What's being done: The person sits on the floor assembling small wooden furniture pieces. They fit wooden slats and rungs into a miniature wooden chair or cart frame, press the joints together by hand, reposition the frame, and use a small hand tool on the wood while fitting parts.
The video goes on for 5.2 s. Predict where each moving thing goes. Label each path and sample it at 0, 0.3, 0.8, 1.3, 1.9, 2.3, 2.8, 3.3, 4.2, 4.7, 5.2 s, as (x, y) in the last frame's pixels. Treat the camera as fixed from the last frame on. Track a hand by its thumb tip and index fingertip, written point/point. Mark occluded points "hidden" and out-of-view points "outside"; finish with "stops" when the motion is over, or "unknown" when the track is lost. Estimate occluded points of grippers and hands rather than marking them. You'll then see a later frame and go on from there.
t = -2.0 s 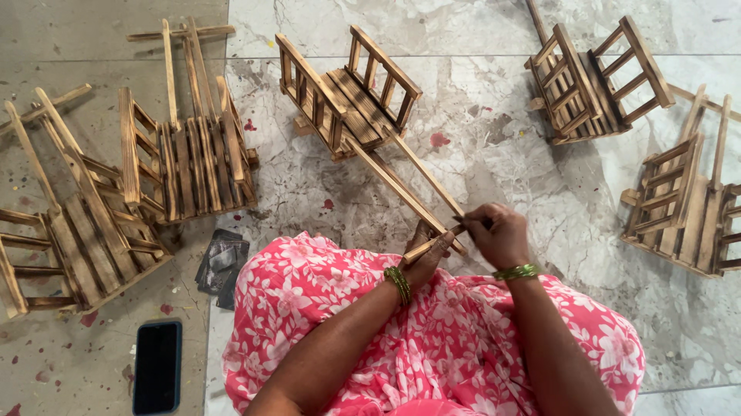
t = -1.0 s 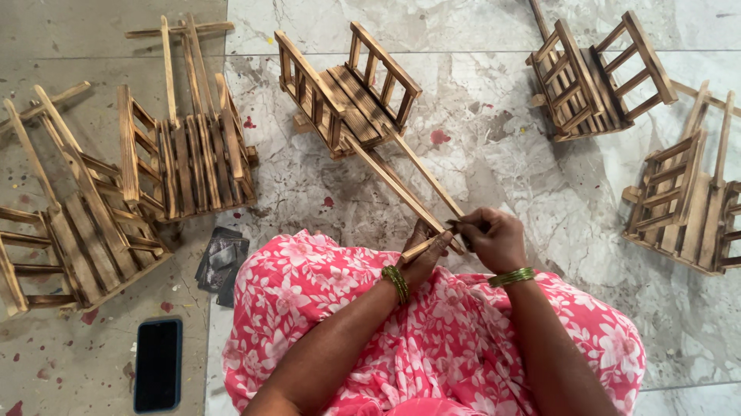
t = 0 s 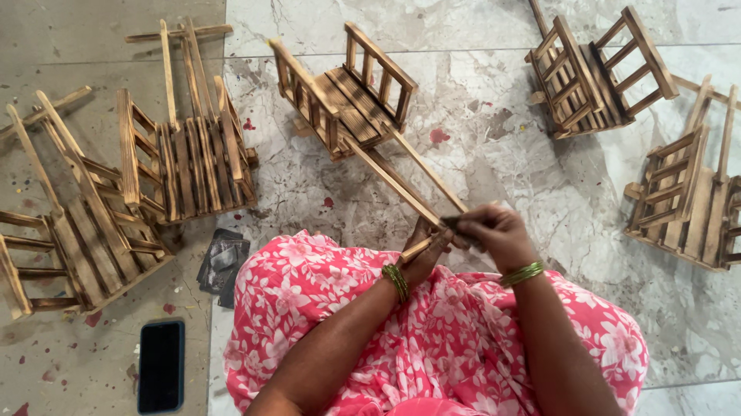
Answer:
small dark sandpaper piece: (453, 223) (512, 208) (507, 222) (426, 243) (456, 242) (435, 252) (454, 246) (447, 251) (451, 259) (479, 226) (482, 226)
left hand: (450, 232)/(445, 223) (440, 227)/(421, 211) (378, 215)/(436, 194) (420, 211)/(449, 202) (431, 226)/(449, 206) (434, 230)/(451, 209) (434, 232)/(450, 210) (436, 231)/(453, 209) (439, 233)/(450, 201) (457, 245)/(463, 221) (457, 245)/(465, 221)
right hand: (465, 224)/(464, 219) (524, 205)/(527, 203) (516, 219)/(519, 220) (442, 245)/(442, 242) (465, 239)/(467, 241) (447, 249)/(448, 241) (456, 245)/(453, 241) (451, 249)/(447, 244) (455, 248)/(454, 242) (485, 231)/(487, 227) (485, 232)/(481, 226)

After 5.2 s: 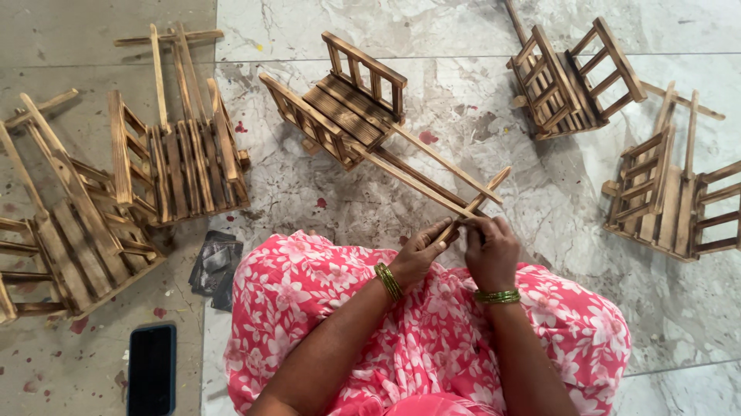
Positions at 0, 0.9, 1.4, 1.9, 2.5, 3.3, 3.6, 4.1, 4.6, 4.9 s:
small dark sandpaper piece: (469, 222) hidden hidden hidden (437, 239) (517, 198) (483, 202) (494, 191) (466, 199) (444, 218)
left hand: (446, 242)/(452, 220) (445, 250)/(419, 211) (445, 251)/(415, 212) (447, 252)/(411, 217) (445, 259)/(406, 213) (443, 248)/(432, 212) (431, 241)/(437, 228) (418, 241)/(419, 232) (396, 235)/(391, 229) (358, 206)/(354, 196)
right hand: (472, 227)/(468, 222) (450, 229)/(450, 227) (454, 223)/(454, 226) (457, 224)/(455, 227) (444, 234)/(442, 234) (524, 189)/(523, 187) (490, 198)/(485, 193) (499, 190)/(497, 187) (473, 198)/(472, 196) (454, 215)/(453, 212)

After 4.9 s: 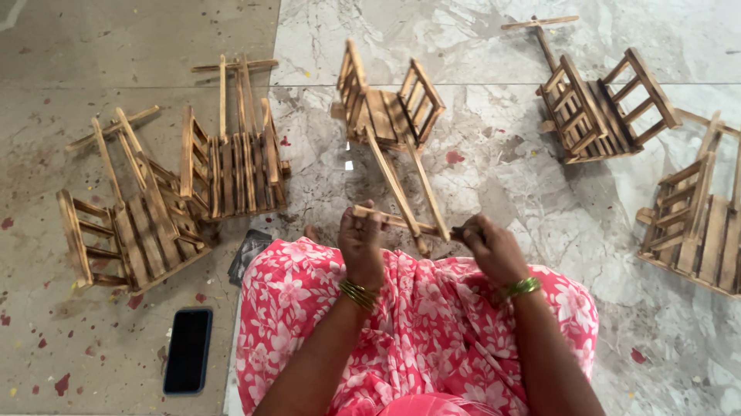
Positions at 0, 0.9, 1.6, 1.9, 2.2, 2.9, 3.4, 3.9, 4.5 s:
miniature wooden cart: (388, 129) (465, 165) (464, 164) (467, 163) (475, 157) (488, 152) (473, 160) stops
small dark sandpaper piece: (457, 233) hidden (383, 202) (395, 191) (424, 165) (443, 180) (457, 191) hidden hidden
left hand: (374, 216)/(372, 206) (345, 188)/(368, 202) (349, 190)/(372, 204) stops
right hand: (467, 231)/(467, 229) (399, 220)/(399, 217) (390, 196)/(388, 201) (402, 192)/(402, 195) (422, 160)/(427, 164) (441, 151)/(442, 154) (460, 186)/(461, 186) (469, 188)/(475, 194) (470, 186)/(476, 191)

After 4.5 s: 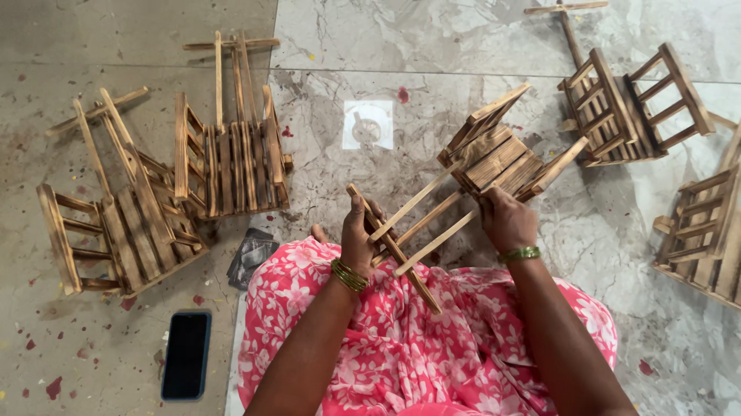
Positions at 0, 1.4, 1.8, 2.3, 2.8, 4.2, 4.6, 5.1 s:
miniature wooden cart: (486, 173) (434, 173) (412, 178) (406, 175) (406, 176) (404, 186) stops
small dark sandpaper piece: hidden (501, 190) (487, 206) (503, 197) (480, 204) (487, 205) (475, 203) (477, 204)
left hand: (353, 197)/(377, 211) (297, 190)/(343, 178) (339, 190)/(305, 160) (334, 187)/(326, 166) (339, 187)/(335, 180) (321, 188)/(351, 194) stops
right hand: (478, 196)/(485, 201) (505, 186)/(505, 187) (496, 199)/(488, 197) (505, 195)/(508, 195) (489, 220)/(484, 200) (497, 218)/(485, 200) (487, 223)/(474, 199) (487, 224)/(474, 201)

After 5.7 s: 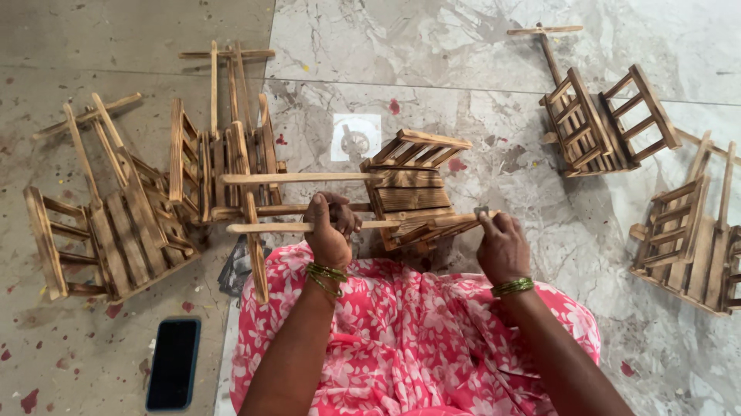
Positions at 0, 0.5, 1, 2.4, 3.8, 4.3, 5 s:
miniature wooden cart: (396, 195) (395, 195) (398, 195) (396, 192) (399, 220) stops
small dark sandpaper piece: (482, 213) (495, 212) (429, 232) (512, 212) (439, 163) (496, 193) (507, 199)
left hand: (312, 196)/(341, 203) (311, 193)/(339, 201) (314, 194)/(342, 202) (304, 190)/(333, 197) (301, 180)/(330, 193) (308, 180)/(337, 194) (309, 181)/(338, 196)
right hand: (487, 229)/(476, 210) (502, 221)/(490, 205) (450, 229)/(437, 223) (519, 224)/(508, 210) (452, 177)/(440, 160) (503, 205)/(495, 191) (511, 211)/(503, 190)

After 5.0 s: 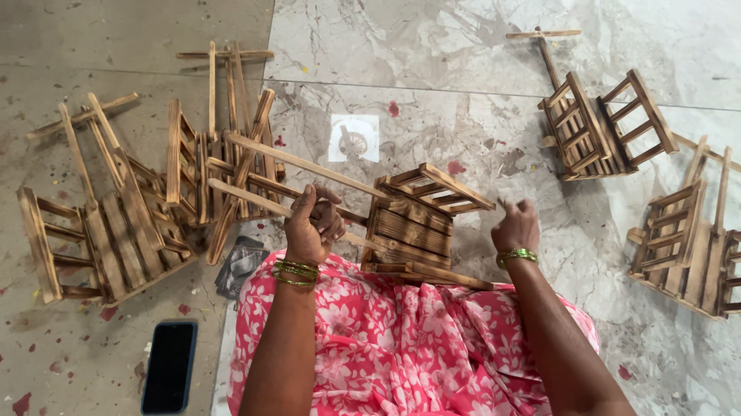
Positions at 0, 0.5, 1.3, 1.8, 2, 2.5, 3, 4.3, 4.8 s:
miniature wooden cart: (394, 225) (394, 226) (396, 224) (392, 230) (393, 231) (403, 229) (397, 218) (451, 224) (449, 227)
small dark sandpaper piece: (502, 203) (476, 192) (492, 203) (452, 174) (493, 205) (525, 212) (466, 239) (509, 157) (430, 191)
left hand: (306, 186)/(334, 201) (306, 186)/(333, 202) (307, 184)/(335, 199) (304, 188)/(333, 204) (304, 187)/(334, 202) (365, 210)/(377, 202) (324, 186)/(341, 182) (434, 208)/(425, 194) (438, 212)/(430, 210)
right hand: (506, 215)/(498, 195) (486, 217)/(476, 183) (503, 220)/(491, 188) (465, 202)/(448, 162) (499, 213)/(489, 187) (518, 214)/(518, 202) (479, 240)/(476, 231) (509, 162)/(511, 158) (439, 184)/(436, 186)

